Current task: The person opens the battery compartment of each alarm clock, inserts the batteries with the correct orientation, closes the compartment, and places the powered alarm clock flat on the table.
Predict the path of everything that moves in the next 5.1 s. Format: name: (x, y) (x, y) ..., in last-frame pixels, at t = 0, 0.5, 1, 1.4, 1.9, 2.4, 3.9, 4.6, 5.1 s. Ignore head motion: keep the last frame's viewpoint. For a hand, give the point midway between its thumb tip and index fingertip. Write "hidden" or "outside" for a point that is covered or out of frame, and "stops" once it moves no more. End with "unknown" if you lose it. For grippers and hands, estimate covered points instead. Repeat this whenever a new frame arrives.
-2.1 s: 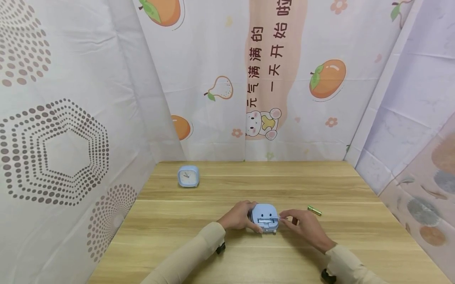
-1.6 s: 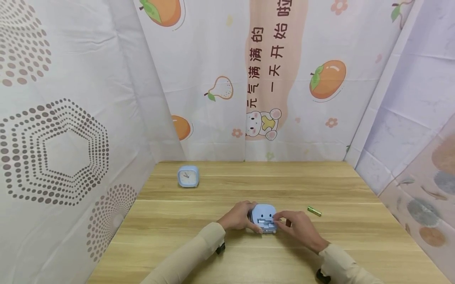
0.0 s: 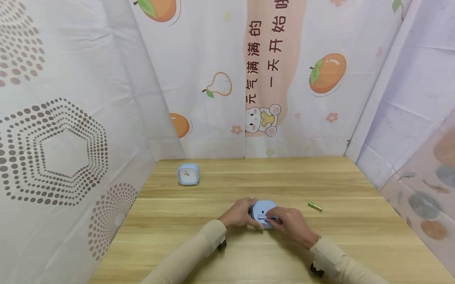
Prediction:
left hand: (260, 215) (261, 215) (260, 216) (260, 216) (260, 218) (262, 216) (265, 208) (251, 210) (251, 215)
right hand: (267, 222) (267, 224) (268, 225) (269, 226) (270, 216) (271, 214) (266, 207) (268, 208) (268, 210)

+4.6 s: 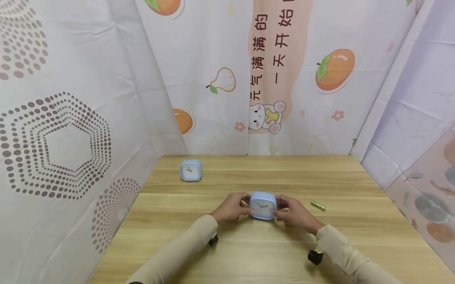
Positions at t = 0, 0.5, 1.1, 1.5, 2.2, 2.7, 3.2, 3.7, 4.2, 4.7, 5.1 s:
light blue alarm clock: (263, 205) (262, 205) (263, 205) (269, 190) (280, 173) (285, 167) stops
left hand: (254, 208) (253, 214) (254, 214) (261, 197) (272, 179) (277, 172) (277, 170) (277, 170) (278, 171) (277, 172) (271, 171)
right hand: (270, 207) (271, 209) (271, 204) (278, 190) (289, 171) (293, 165) (293, 163) (294, 162) (294, 163) (295, 165) (299, 168)

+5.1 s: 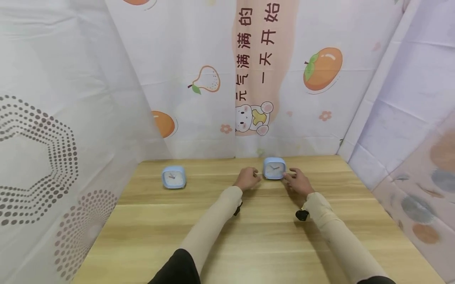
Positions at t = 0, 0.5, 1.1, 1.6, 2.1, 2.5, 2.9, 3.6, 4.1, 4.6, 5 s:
left hand: (259, 176) (246, 179) (224, 188) (222, 201) (229, 210) (226, 211) (206, 196) (158, 168) (153, 170) (160, 170) (161, 171)
right hand: (287, 171) (281, 180) (261, 194) (253, 202) (251, 211) (247, 211) (233, 202) (207, 193) (199, 189) (193, 184) (186, 186)

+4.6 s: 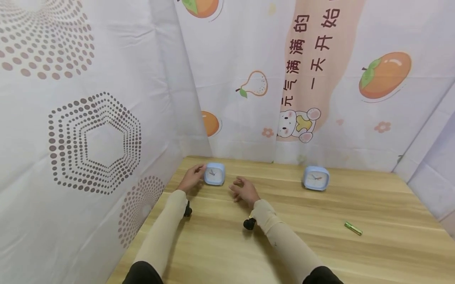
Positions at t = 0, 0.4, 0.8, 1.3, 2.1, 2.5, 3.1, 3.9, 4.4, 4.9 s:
light blue alarm clock: (215, 174) (215, 174) (216, 175) (215, 178) (225, 180) (235, 181) (244, 187) (266, 199) (278, 208) (284, 212)
left hand: (203, 166) (203, 167) (205, 169) (206, 171) (215, 173) (224, 176) (234, 182) (256, 191) (268, 200) (274, 205)
right hand: (232, 182) (226, 183) (222, 185) (222, 186) (233, 183) (241, 184) (253, 190) (274, 202) (285, 212) (292, 216)

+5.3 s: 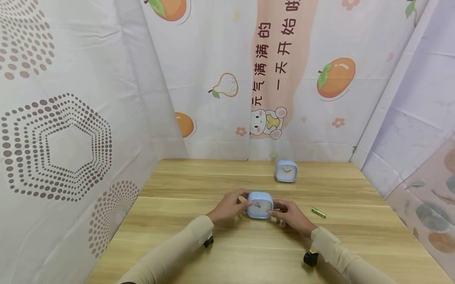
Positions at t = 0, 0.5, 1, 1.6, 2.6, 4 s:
left hand: (251, 201) (251, 200) (249, 203) (251, 203) (250, 214) (245, 210)

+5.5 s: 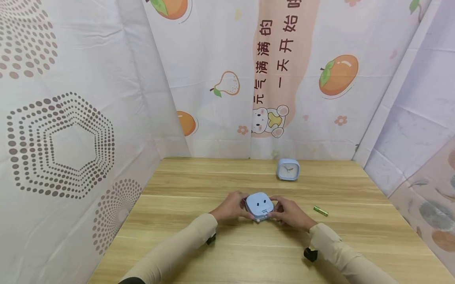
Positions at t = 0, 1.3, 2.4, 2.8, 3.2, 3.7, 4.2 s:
light blue battery cover: (263, 212) (260, 213) (259, 212) (260, 212) (260, 212) (261, 209) (264, 202)
right hand: (267, 209) (260, 212) (261, 217) (261, 215) (261, 213) (261, 208) (266, 203)

